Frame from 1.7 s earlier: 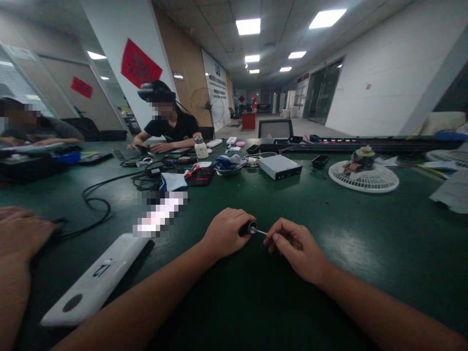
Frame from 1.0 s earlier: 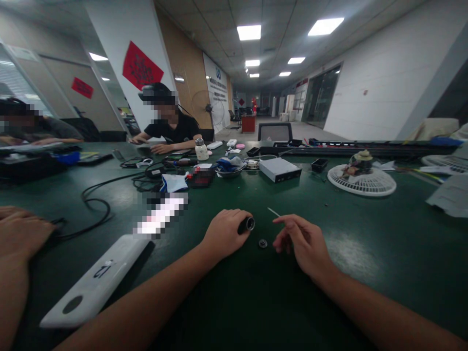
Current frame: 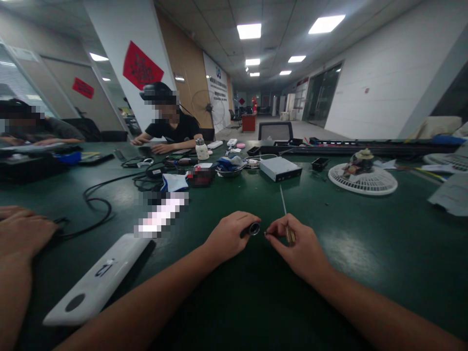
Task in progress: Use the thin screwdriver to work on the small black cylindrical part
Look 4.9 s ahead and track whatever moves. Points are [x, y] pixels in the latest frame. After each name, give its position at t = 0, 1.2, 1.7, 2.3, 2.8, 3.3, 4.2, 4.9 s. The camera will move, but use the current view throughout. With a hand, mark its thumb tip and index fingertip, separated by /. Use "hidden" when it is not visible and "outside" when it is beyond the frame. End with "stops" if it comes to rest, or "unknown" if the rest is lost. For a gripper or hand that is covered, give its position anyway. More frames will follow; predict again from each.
thin screwdriver with amber handle: [287, 217] [287, 218] [279, 236] [277, 237] [275, 238] [273, 237] [276, 238] [278, 239]
small round metal disc: [266, 234] [261, 233] [250, 222] [253, 226] [253, 226] [252, 228] stops
left hand: [249, 232]/[262, 224] [257, 236]/[267, 226] [247, 226]/[254, 213] [247, 230]/[259, 218] [247, 230]/[259, 219] [246, 231]/[258, 219] [246, 233]/[257, 224] [246, 235]/[255, 228]
right hand: [271, 237]/[279, 236] [274, 228]/[274, 227] [280, 233]/[265, 234] [273, 232]/[262, 237] [272, 234]/[261, 241] [272, 236]/[261, 242] [274, 235]/[264, 241] [276, 233]/[267, 243]

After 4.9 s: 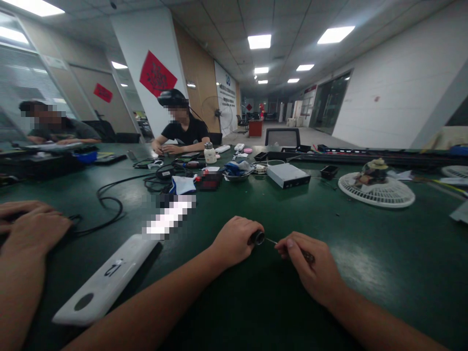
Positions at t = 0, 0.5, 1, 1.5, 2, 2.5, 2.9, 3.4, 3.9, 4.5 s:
right hand: [287, 243]/[276, 252] [286, 242]/[276, 249] [286, 243]/[276, 251] [286, 243]/[276, 251] [286, 244]/[275, 252] [284, 248]/[272, 255] [283, 246]/[272, 254] [284, 244]/[274, 254] [286, 244]/[275, 251] [281, 252]/[270, 258]

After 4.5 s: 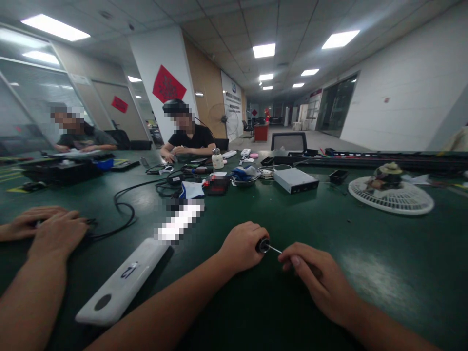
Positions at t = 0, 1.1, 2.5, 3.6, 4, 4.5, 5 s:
thin screwdriver with amber handle: [292, 259] [295, 259] [294, 260] [295, 262] [293, 263] [294, 248] [294, 246]
small round metal disc: [265, 246] [265, 246] [264, 246] [265, 246] [277, 269] [277, 269] [281, 256]
left hand: [263, 248]/[267, 243] [268, 245]/[270, 239] [263, 242]/[272, 234] [263, 243]/[272, 236] [262, 243]/[270, 240] [262, 241]/[263, 232] [269, 244]/[259, 242]

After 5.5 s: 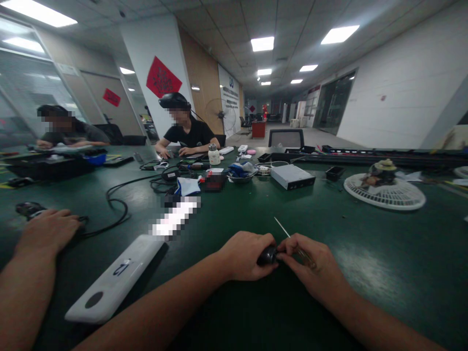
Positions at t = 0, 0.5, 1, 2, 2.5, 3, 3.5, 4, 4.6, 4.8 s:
small black cylindrical part: [267, 255] [269, 262] [262, 239] [261, 243] stops
thin screwdriver with amber handle: [295, 243] [296, 242] [298, 241] [294, 259] [293, 261] [293, 262] [292, 261] [297, 260] stops
small round metal disc: [273, 247] [269, 242] [266, 238] [265, 243] stops
left hand: [277, 268]/[274, 253] [274, 276]/[279, 262] [268, 245]/[266, 234] [267, 246]/[265, 240] stops
right hand: [284, 256]/[290, 260] [283, 258]/[288, 255] [293, 243]/[281, 232] [286, 257]/[276, 263] [284, 259]/[277, 267] [283, 262]/[274, 266] [282, 261]/[276, 268] [289, 252]/[284, 263] [284, 256]/[279, 267] [286, 251]/[280, 261]

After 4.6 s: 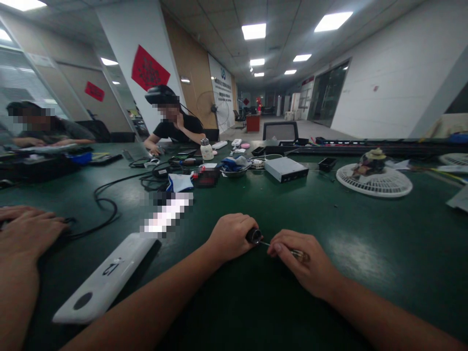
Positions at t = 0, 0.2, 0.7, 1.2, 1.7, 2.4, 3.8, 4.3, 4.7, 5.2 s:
small black cylindrical part: [254, 236] [254, 236] [255, 236] [255, 236] [257, 236] [258, 237] [254, 228] [265, 244] [264, 241] [265, 245]
thin screwdriver with amber handle: [284, 250] [285, 247] [286, 247] [286, 246] [286, 246] [286, 249] [289, 231] [290, 231] [289, 233] [287, 229]
small round metal disc: [257, 237] [257, 237] [258, 237] [258, 237] [259, 236] [261, 237] [272, 239] hidden hidden hidden
left hand: [258, 237]/[255, 233] [257, 238]/[255, 232] [258, 237]/[255, 233] [259, 237]/[256, 231] [258, 237]/[255, 232] [257, 236]/[258, 231] [259, 232]/[260, 227] [275, 259]/[272, 245] [267, 251]/[272, 243] [267, 252]/[272, 246]
right hand: [274, 247]/[270, 257] [277, 242]/[271, 251] [278, 240]/[274, 254] [278, 240]/[273, 253] [275, 244]/[272, 257] [276, 245]/[273, 257] [276, 243]/[280, 242] [276, 242]/[279, 241] [276, 244]/[280, 243] [274, 241]/[278, 239]

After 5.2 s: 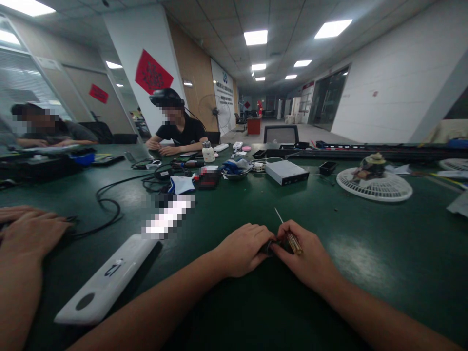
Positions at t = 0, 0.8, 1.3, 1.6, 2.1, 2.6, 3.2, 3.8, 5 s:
small black cylindrical part: [266, 248] [254, 238] stops
thin screwdriver with amber handle: [288, 232] [286, 255] [286, 253] [288, 248] [288, 250] [284, 252] [288, 247] [285, 252] [284, 255]
left hand: [269, 255]/[273, 249] [253, 235]/[256, 233] stops
right hand: [276, 244]/[280, 242] [278, 251]/[270, 255] [279, 248]/[271, 255] [283, 242]/[276, 251] [282, 244]/[275, 252] [280, 246]/[272, 256] [284, 240]/[277, 251] [279, 247]/[273, 257] [277, 250]/[274, 262]

